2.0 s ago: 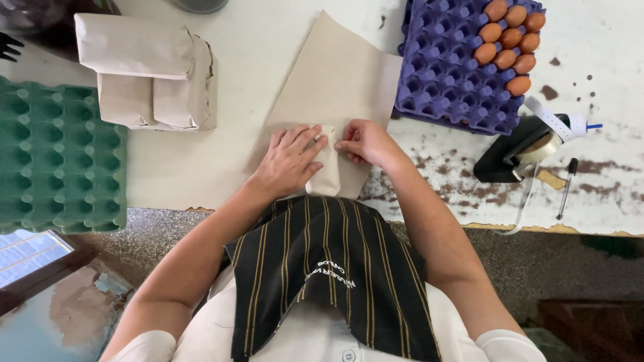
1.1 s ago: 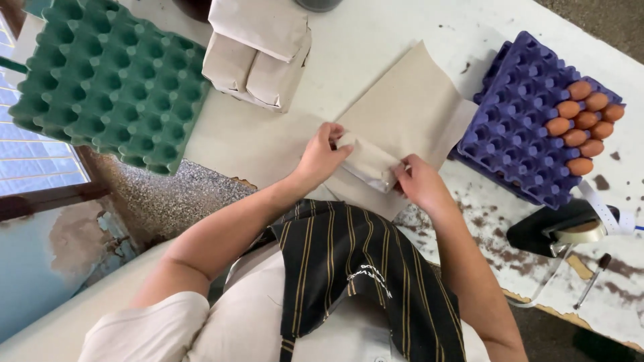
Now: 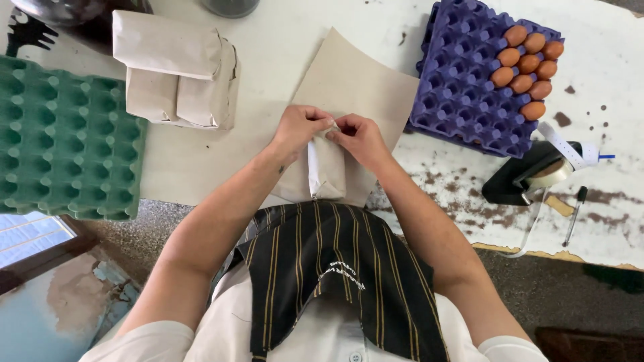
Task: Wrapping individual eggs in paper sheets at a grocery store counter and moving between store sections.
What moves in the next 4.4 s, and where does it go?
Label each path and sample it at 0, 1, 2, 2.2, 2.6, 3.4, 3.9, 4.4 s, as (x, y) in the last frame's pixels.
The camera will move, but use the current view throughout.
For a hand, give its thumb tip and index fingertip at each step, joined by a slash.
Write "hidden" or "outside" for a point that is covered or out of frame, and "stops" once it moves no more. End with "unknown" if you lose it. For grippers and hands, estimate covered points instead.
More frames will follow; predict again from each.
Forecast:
left hand: (332, 121)/(333, 119) (263, 131)/(264, 133) (126, 173)/(149, 143) (115, 179)/(137, 147) (75, 213)/(91, 186) (152, 210)/(158, 198) (150, 205)/(156, 191) (135, 201)/(144, 192)
right hand: (327, 137)/(331, 127) (333, 131)/(338, 127) (336, 130)/(337, 132) (337, 129)/(339, 131) (337, 128)/(339, 129) stops

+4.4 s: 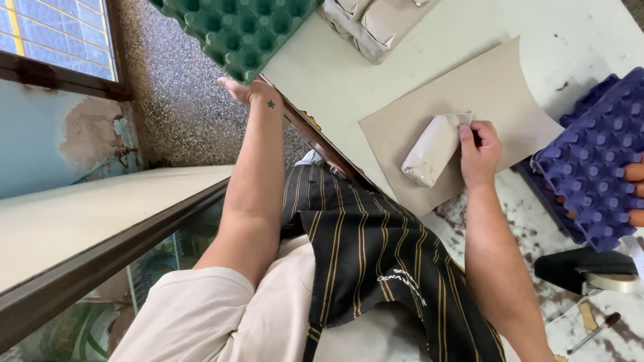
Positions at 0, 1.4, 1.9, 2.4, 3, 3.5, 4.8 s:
right hand: (463, 125)/(462, 131) (458, 129)/(458, 131) (459, 128)/(459, 129) (458, 130)/(460, 132) (458, 131)/(457, 131) (543, 75)/(591, 75) (535, 218)/(514, 181)

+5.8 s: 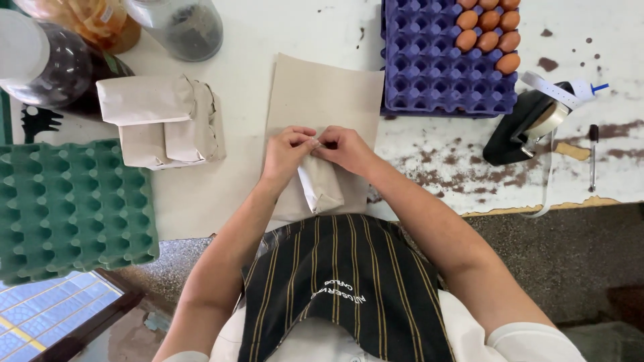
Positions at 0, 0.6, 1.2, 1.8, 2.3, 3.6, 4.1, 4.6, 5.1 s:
left hand: (316, 142)/(315, 145) (315, 152)/(313, 145) (306, 155)/(307, 159) (305, 176)/(316, 162) (306, 175)/(324, 161) (308, 179)/(325, 163) stops
right hand: (313, 150)/(314, 147) (319, 151)/(319, 146) (325, 155)/(323, 150) (334, 165)/(318, 159) (446, 158)/(437, 145) (519, 152)/(512, 168) (521, 149)/(523, 162) (527, 147)/(518, 163) (523, 150)/(530, 177)

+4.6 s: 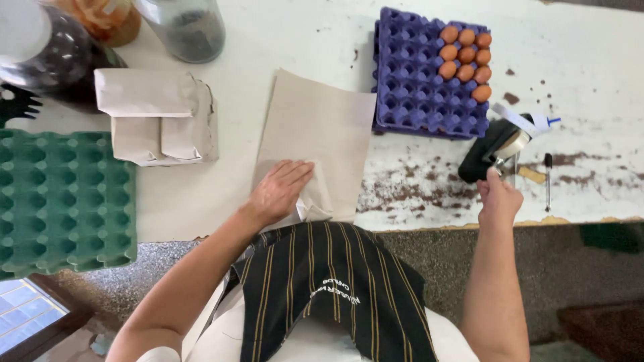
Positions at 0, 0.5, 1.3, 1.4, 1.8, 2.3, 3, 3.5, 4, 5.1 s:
paper-wrapped egg package: (313, 192) (311, 191) (316, 196) (314, 190) (312, 192) (312, 193) (311, 195) (273, 208) (166, 144) (150, 141)
left hand: (291, 188)/(314, 171) (295, 188)/(312, 171) (300, 186)/(315, 171) (302, 186)/(315, 172) (297, 189)/(309, 177) (298, 185)/(308, 177) (289, 180)/(297, 174) (250, 176)/(275, 178) (120, 142)/(115, 134) (245, 188)/(253, 188)
right hand: (490, 171)/(483, 184) (487, 173)/(493, 197) (470, 183)/(473, 189) (455, 183)/(456, 187) (330, 170)/(331, 152) (306, 166)/(321, 159) (310, 180)/(311, 163) (273, 227)/(257, 205) (213, 142)/(187, 128) (308, 198)/(307, 184)

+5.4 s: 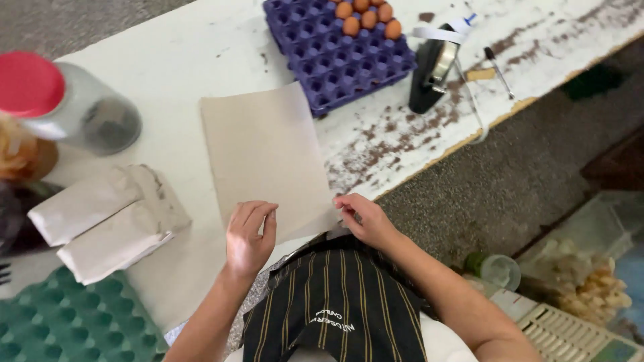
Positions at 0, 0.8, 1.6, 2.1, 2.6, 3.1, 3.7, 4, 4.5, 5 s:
left hand: (269, 209)/(277, 208) (520, 205)/(525, 204) outside outside outside outside outside outside outside outside
right hand: (340, 212)/(335, 205) (519, 234)/(515, 225) (623, 171)/(615, 167) outside outside outside outside outside outside outside

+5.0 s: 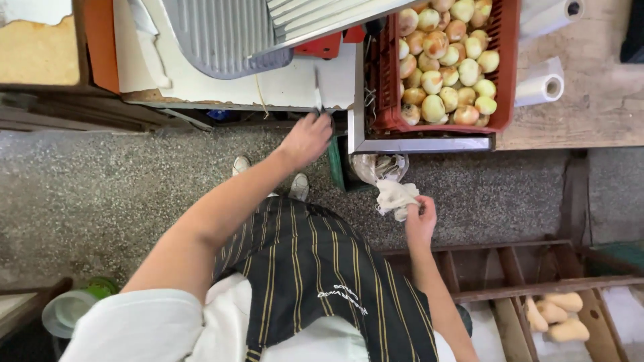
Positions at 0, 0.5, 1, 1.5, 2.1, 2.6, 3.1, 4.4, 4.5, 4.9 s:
white cloth rag: (396, 198) (317, 69) (331, 135) (382, 189) (390, 213) (396, 181) (351, 190) outside outside outside
black-handled scissors: (319, 104) (222, 195) (191, 211) (259, 155) (307, 91) (288, 75) (288, 87) hidden hidden hidden
left hand: (326, 143)/(325, 131) (228, 197)/(217, 203) (189, 210)/(181, 223) (247, 158)/(244, 160) (307, 117)/(305, 120) (300, 112)/(299, 95) (248, 192)/(249, 190) outside outside outside
right hand: (414, 205)/(416, 199) (315, 83)/(323, 70) (320, 122)/(323, 121) (397, 173)/(399, 172) (406, 209)/(408, 205) (410, 194)/(410, 190) (346, 181)/(348, 178) outside outside outside

